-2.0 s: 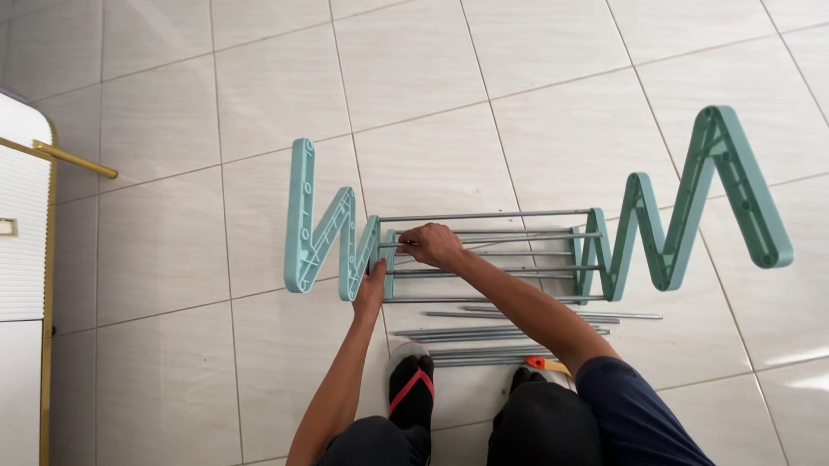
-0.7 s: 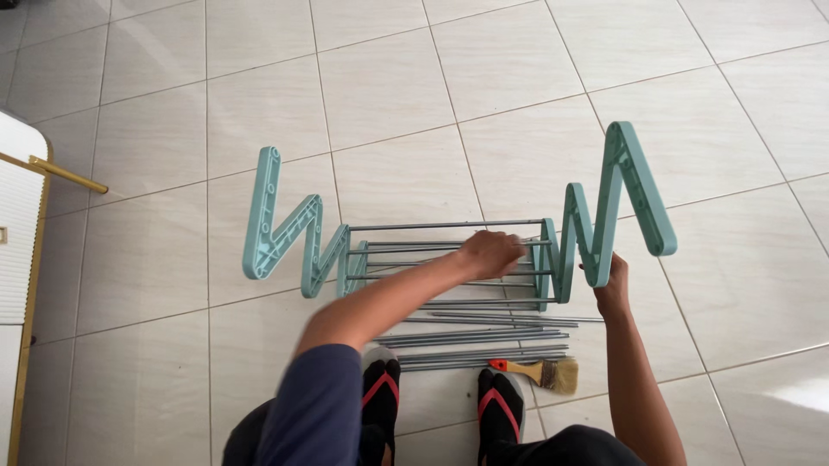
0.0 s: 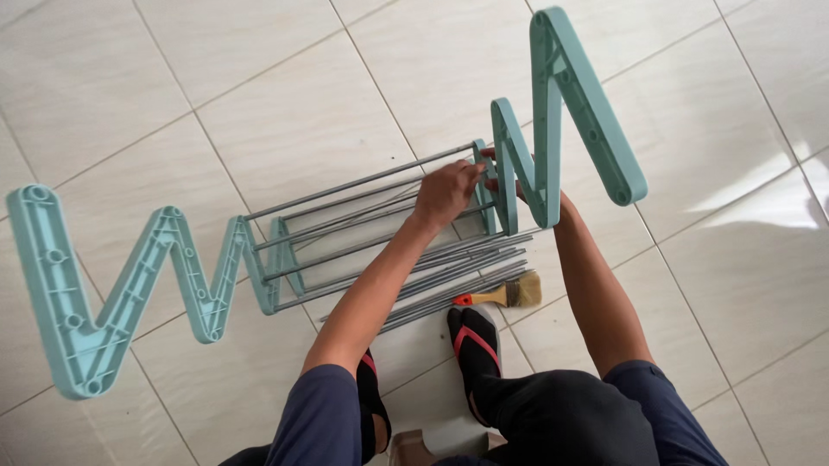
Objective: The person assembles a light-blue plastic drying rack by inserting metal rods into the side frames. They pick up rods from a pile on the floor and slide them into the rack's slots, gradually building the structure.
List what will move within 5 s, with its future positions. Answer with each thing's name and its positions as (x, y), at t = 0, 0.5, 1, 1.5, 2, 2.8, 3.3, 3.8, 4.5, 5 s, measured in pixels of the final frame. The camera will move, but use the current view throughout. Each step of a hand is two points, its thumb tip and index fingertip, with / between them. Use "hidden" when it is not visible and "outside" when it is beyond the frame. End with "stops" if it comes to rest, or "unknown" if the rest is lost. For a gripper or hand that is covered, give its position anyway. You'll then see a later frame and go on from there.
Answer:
left hand: (478, 176)/(483, 167) (481, 168)/(483, 161) (480, 174)/(484, 170) (473, 164)/(473, 165) (460, 166)/(467, 161) (471, 185)/(474, 185) (466, 195)/(476, 185) (466, 185)/(476, 184) (457, 182)/(464, 176) (457, 183)/(463, 173)

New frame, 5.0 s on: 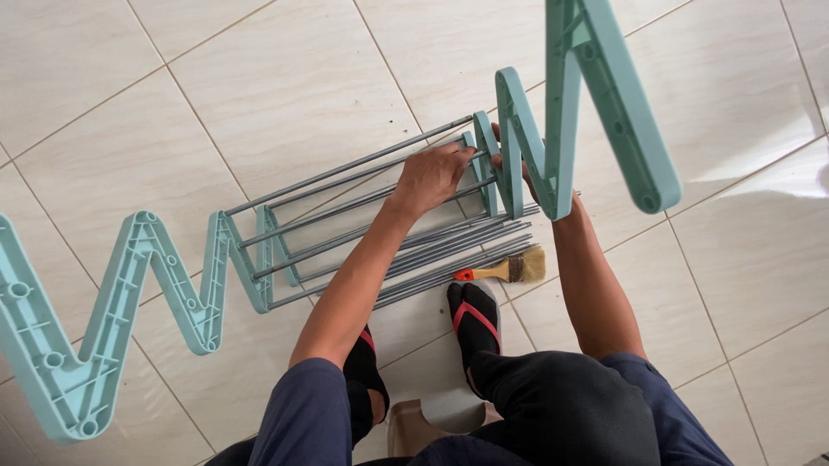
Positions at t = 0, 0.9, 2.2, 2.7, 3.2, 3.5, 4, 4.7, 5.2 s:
left hand: (460, 164)/(468, 153) (464, 164)/(470, 149) (479, 160)/(471, 165) (479, 155)/(470, 161) (479, 155)/(471, 161) (480, 155)/(473, 161) (478, 161)/(470, 167) (458, 149)/(449, 142) (345, 338)/(336, 336)
right hand: (497, 158)/(502, 131) (499, 159)/(504, 129) (491, 151)/(493, 128) (492, 151)/(491, 132) (492, 152)/(493, 132) (490, 153)/(489, 135) (488, 159)/(489, 138) (527, 171)/(516, 167) (488, 229)/(490, 234)

